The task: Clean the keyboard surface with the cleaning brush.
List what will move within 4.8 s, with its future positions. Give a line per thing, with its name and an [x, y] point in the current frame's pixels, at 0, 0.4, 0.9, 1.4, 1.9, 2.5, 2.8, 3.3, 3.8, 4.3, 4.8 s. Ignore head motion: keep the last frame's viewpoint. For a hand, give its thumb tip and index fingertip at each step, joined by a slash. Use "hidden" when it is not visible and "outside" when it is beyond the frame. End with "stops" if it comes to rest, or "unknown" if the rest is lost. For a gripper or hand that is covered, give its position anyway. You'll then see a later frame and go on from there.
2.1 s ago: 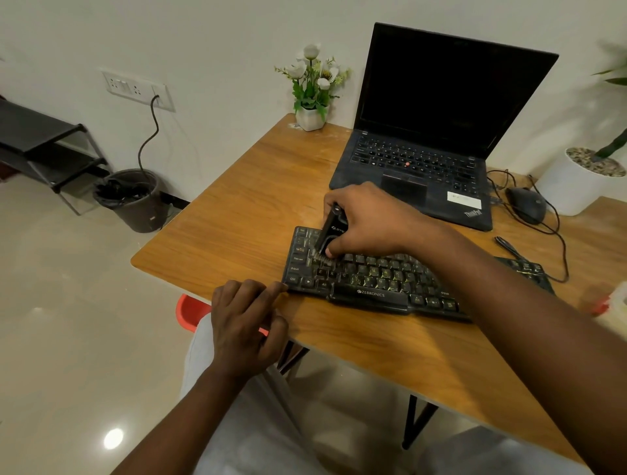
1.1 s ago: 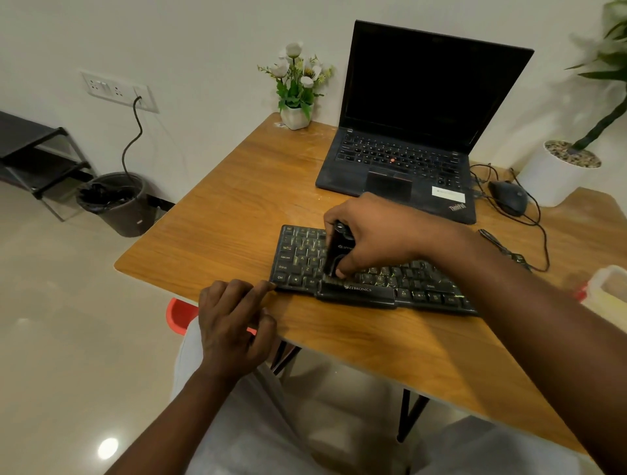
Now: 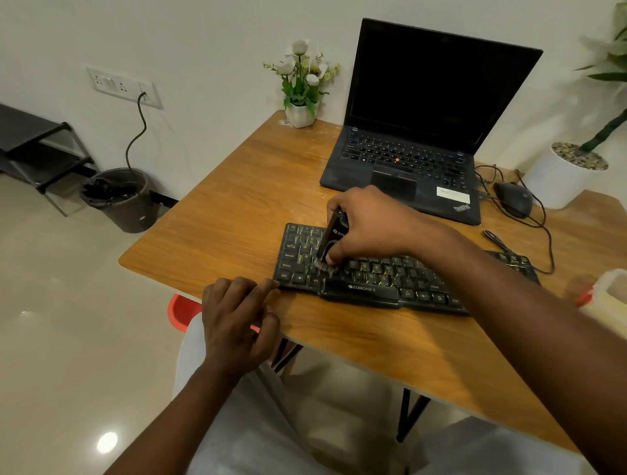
black cleaning brush: [333, 238] [341, 219] [331, 229] [302, 235] [297, 235] [300, 238] [311, 200] [315, 217] [364, 235] [343, 234] [384, 245]
right hand: [327, 259]/[335, 234] [340, 237]/[343, 216] [328, 252]/[328, 226] [301, 260]/[302, 232] [299, 256]/[301, 228] [303, 259]/[298, 231] [310, 218]/[313, 197] [316, 241]/[317, 217] [366, 259]/[361, 233] [342, 258]/[340, 229] [387, 268]/[382, 242]

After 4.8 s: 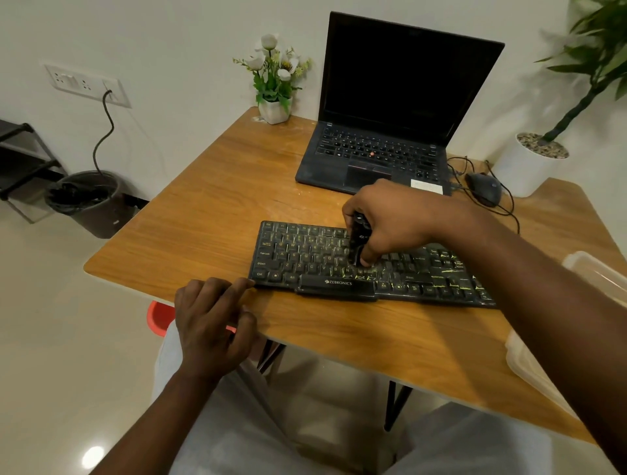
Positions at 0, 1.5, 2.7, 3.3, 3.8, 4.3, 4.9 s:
black cleaning brush: [359, 239] [397, 238] [349, 241] [350, 245] [359, 244] [399, 250] [342, 237]
left hand: [243, 302]/[246, 282] [242, 301]/[246, 280] [259, 264]/[258, 248] [287, 261]/[268, 225] [309, 292]/[267, 222] stops
right hand: [362, 261]/[356, 236] [389, 263]/[389, 229] [345, 263]/[348, 237] [343, 271]/[349, 246] [352, 272]/[357, 246] [392, 276]/[394, 250] [336, 262]/[344, 237]

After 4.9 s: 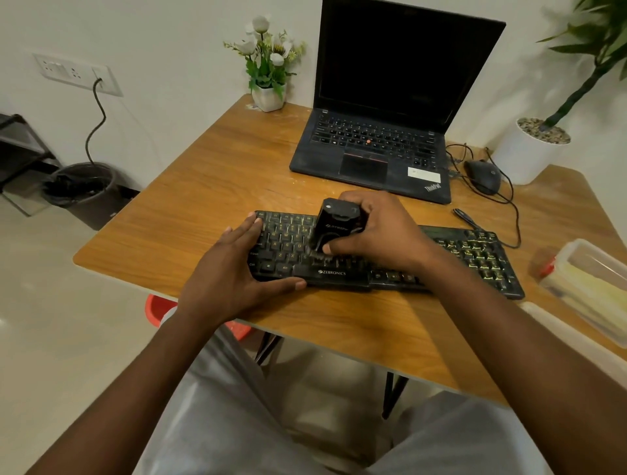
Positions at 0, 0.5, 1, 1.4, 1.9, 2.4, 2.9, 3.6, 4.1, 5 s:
black cleaning brush: [335, 226] [333, 237] [337, 237] [350, 210] [374, 212] [356, 199] [344, 210] [342, 205] [323, 205] [319, 194]
right hand: [329, 252]/[336, 226] [331, 263]/[332, 236] [331, 262]/[335, 235] [340, 231]/[347, 203] [366, 236]/[367, 208] [349, 221]/[355, 197] [340, 233]/[340, 208] [339, 229]/[339, 204] [320, 229]/[322, 204] [315, 217]/[320, 194]

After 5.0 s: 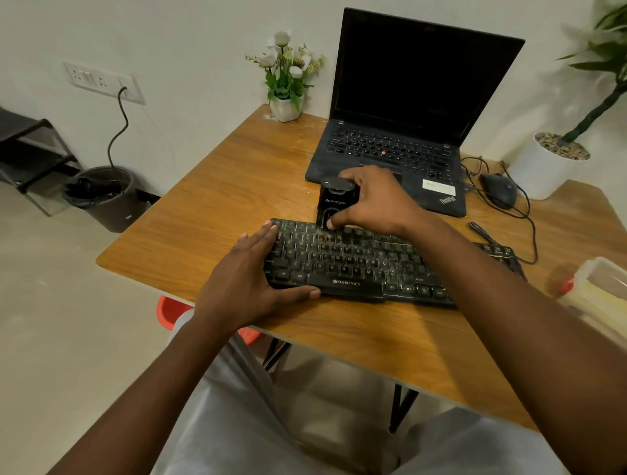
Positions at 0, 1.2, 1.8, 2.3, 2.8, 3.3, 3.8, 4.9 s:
black cleaning brush: [336, 205] [383, 223] [411, 224] [411, 221] [388, 215] [429, 221] [391, 211] [454, 222]
right hand: [331, 228]/[337, 205] [380, 245]/[377, 217] [405, 246]/[404, 218] [405, 243]/[407, 216] [382, 236]/[387, 211] [423, 242]/[425, 215] [385, 235]/[388, 209] [446, 243]/[451, 217]

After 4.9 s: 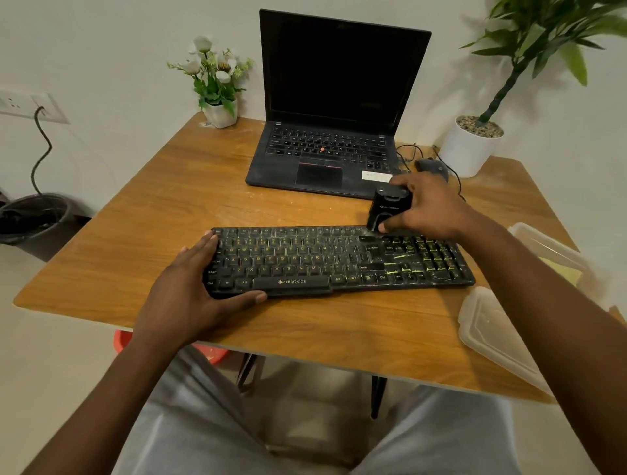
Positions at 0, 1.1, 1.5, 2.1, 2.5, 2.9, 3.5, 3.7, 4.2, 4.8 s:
black cleaning brush: [387, 209] [378, 224] [392, 237] [389, 237] [363, 234] [398, 234] [393, 237] [395, 239] [355, 248] [350, 249]
right hand: [383, 230]/[384, 204] [372, 249]/[372, 224] [389, 261]/[387, 235] [387, 260]/[386, 235] [358, 259]/[359, 232] [395, 259]/[394, 234] [392, 260]/[390, 234] [393, 264]/[394, 238] [353, 270]/[351, 242] [347, 273]/[347, 244]

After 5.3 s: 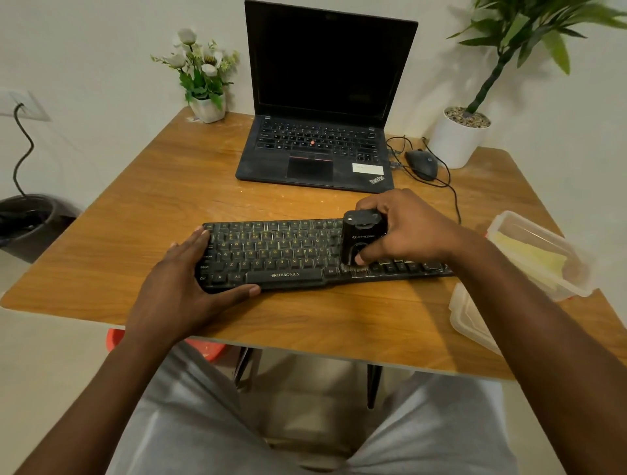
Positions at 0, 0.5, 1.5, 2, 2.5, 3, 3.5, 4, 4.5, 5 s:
black cleaning brush: [362, 238] [343, 243] [339, 242] [343, 239] [363, 237] [377, 239] [386, 242] [385, 247] [387, 243] [401, 239]
right hand: [358, 262]/[356, 236] [342, 267]/[341, 242] [338, 263]/[335, 237] [342, 261]/[340, 236] [360, 262]/[357, 234] [374, 262]/[372, 236] [384, 265]/[382, 239] [382, 269]/[383, 246] [386, 265]/[384, 242] [399, 262]/[398, 236]

